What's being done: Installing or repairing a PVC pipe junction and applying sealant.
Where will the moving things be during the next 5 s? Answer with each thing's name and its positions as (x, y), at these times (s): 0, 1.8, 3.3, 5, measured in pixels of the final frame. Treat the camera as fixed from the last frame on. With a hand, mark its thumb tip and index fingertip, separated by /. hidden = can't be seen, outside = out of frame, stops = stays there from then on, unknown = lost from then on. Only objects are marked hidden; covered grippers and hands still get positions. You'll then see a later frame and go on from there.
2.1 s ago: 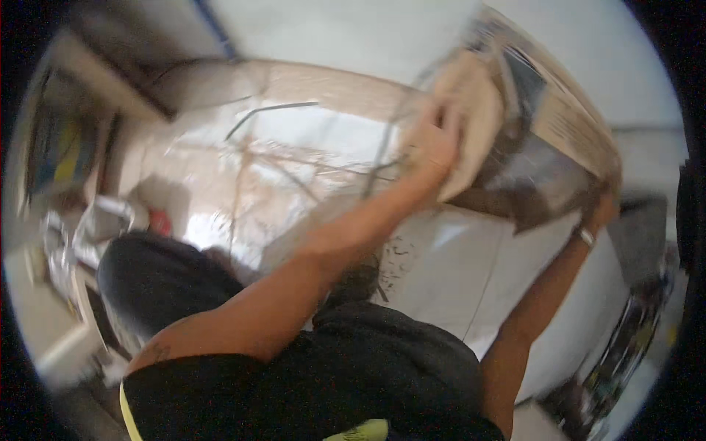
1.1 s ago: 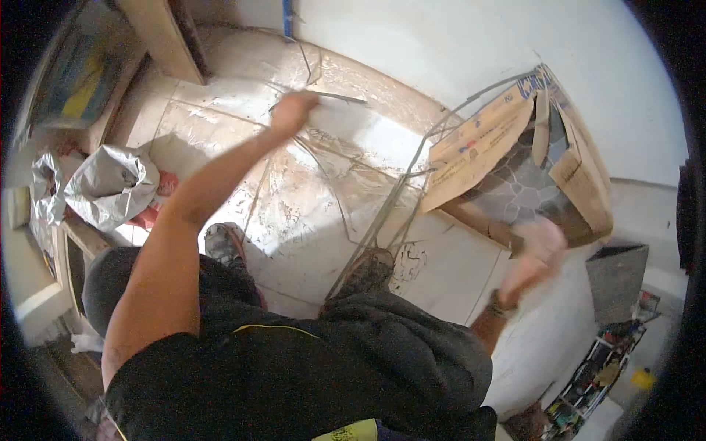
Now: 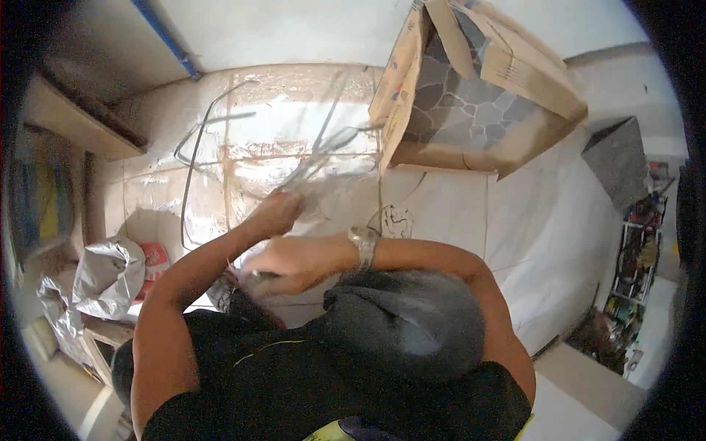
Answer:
bunch of gray packing straps: (309, 171) (360, 198) hidden (473, 251)
right hand: (260, 278)/(263, 268) (420, 167)/(417, 154) (429, 152)/(428, 141) (487, 216)/(486, 218)

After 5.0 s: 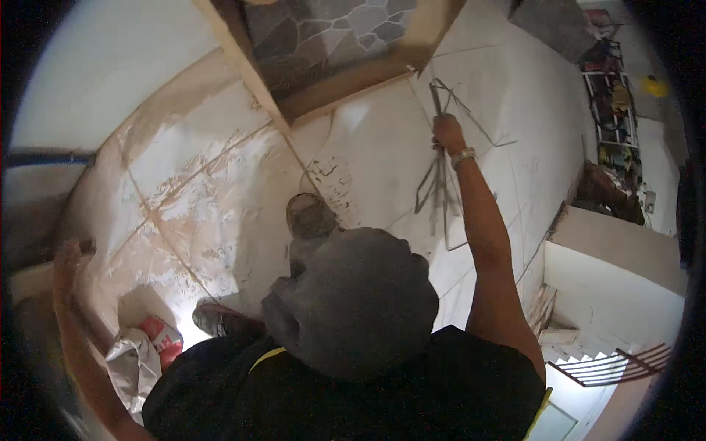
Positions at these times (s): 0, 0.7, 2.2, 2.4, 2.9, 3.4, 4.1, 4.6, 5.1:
cardboard box of stone-pattern tiles: (331, 39) (331, 39) (345, 17) (348, 20) (363, 20) (355, 15) (343, 27) (347, 36) (324, 30)
bunch of gray packing straps: (443, 165) (410, 150) (410, 150) (414, 149) (456, 147) (456, 147) (456, 147) (457, 151) (461, 197)
left hand: (73, 250)/(73, 237) (86, 236)/(86, 227) (344, 94)/(356, 76) (340, 93)/(349, 77) (406, 96)/(430, 93) outside outside outside outside
right hand: (443, 125)/(443, 128) (374, 109)/(377, 105) (461, 156)/(451, 152) (526, 112)/(523, 124) (396, 127)/(397, 122) (365, 90)/(358, 95) (332, 106)/(335, 95) (391, 125)/(394, 125) (475, 276)/(475, 279)

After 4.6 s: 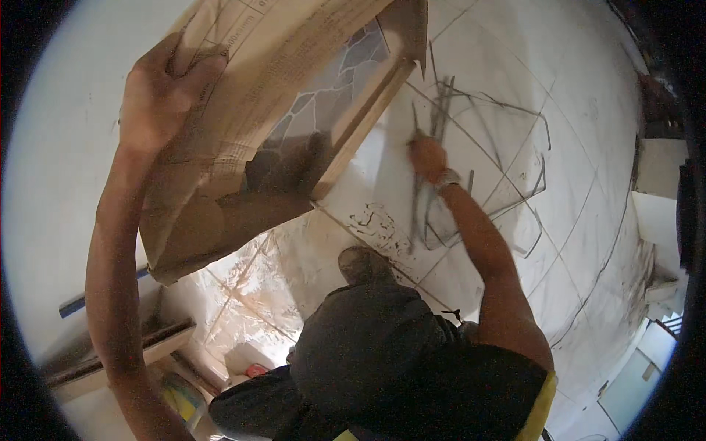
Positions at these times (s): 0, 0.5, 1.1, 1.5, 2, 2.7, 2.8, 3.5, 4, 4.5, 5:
cardboard box of stone-pattern tiles: (287, 116) (270, 117) (302, 95) (270, 93) (232, 123) (215, 152) stops
bunch of gray packing straps: (463, 160) (516, 175) (524, 187) (574, 250) hidden hidden hidden hidden hidden hidden hidden
small metal can: hidden hidden hidden hidden hidden hidden hidden outside outside outside (216, 440)
left hand: (219, 60)/(202, 44) (185, 88)/(183, 76) (235, 38)/(225, 25) (237, 19)/outside (178, 99)/(175, 57) (194, 405)/(183, 401) (212, 415)/(201, 408) outside outside outside (222, 431)/(206, 430)
right hand: (406, 142)/(411, 139) (556, 254)/(557, 257) (473, 198)/(496, 182) (534, 302)/(541, 299) (397, 170)/(395, 163) (337, 181)/(338, 184) (315, 197)/(317, 200) (217, 284)/(217, 277) (183, 276)/(187, 265) (139, 258)/(138, 251) (201, 326)/(202, 315)

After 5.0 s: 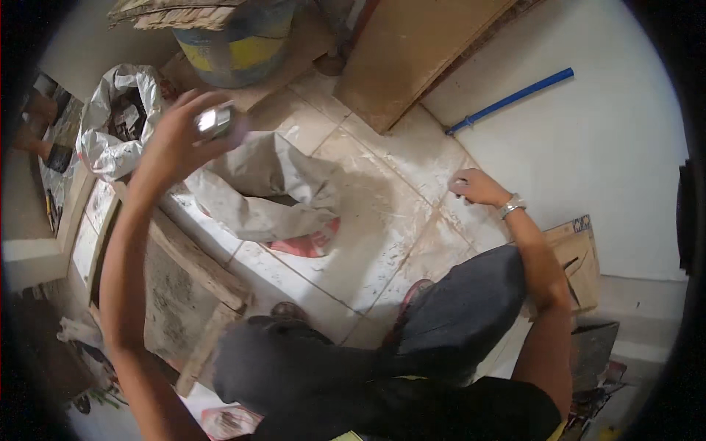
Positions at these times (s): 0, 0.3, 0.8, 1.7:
small metal can: (218, 121) (307, 111) (287, 140) hidden
left hand: (229, 139)/(228, 95) (315, 120)/(311, 96) (250, 134)/(235, 87) (54, 353)/(56, 354)
right hand: (453, 190)/(456, 192) (462, 203)/(460, 204) (468, 206)/(476, 209) (535, 179)/(537, 178)

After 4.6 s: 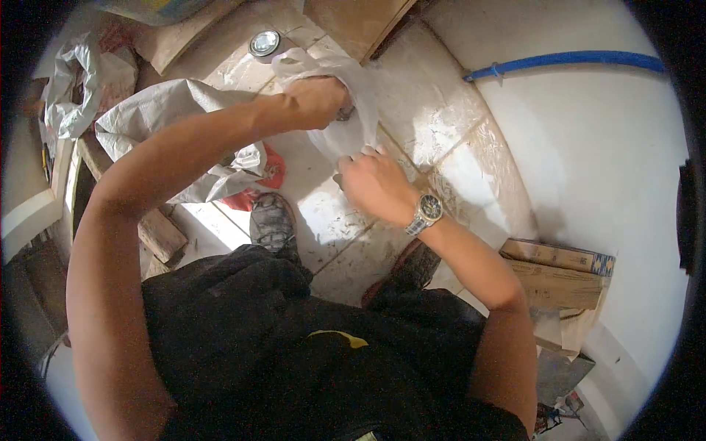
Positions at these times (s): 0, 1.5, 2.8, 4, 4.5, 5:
white plastic bag with blue logo: (344, 123) (334, 89) stops
blue PVC pipe: (568, 60) (568, 60) (535, 62) hidden hidden (623, 54)

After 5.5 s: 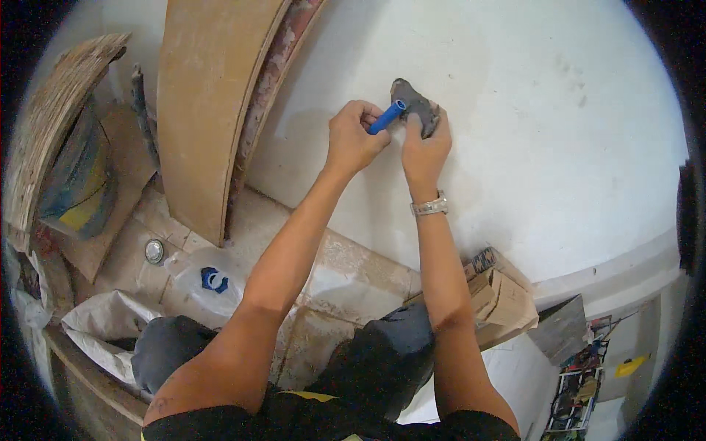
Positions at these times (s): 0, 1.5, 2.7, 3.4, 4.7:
gray piece of sandpaper: (416, 106) (396, 107) (392, 101) (399, 100) (404, 99)
blue PVC pipe: (383, 120) (341, 184) (386, 117) (349, 167) (320, 176)
left hand: (384, 131)/(375, 115) (376, 96)/(370, 95) (384, 97)/(378, 91) (393, 94)/(386, 88) (400, 116)/(390, 92)
right hand: (414, 111)/(422, 102) (389, 104)/(399, 101) (384, 123)/(390, 118) (399, 116)/(396, 105) (409, 91)/(421, 85)

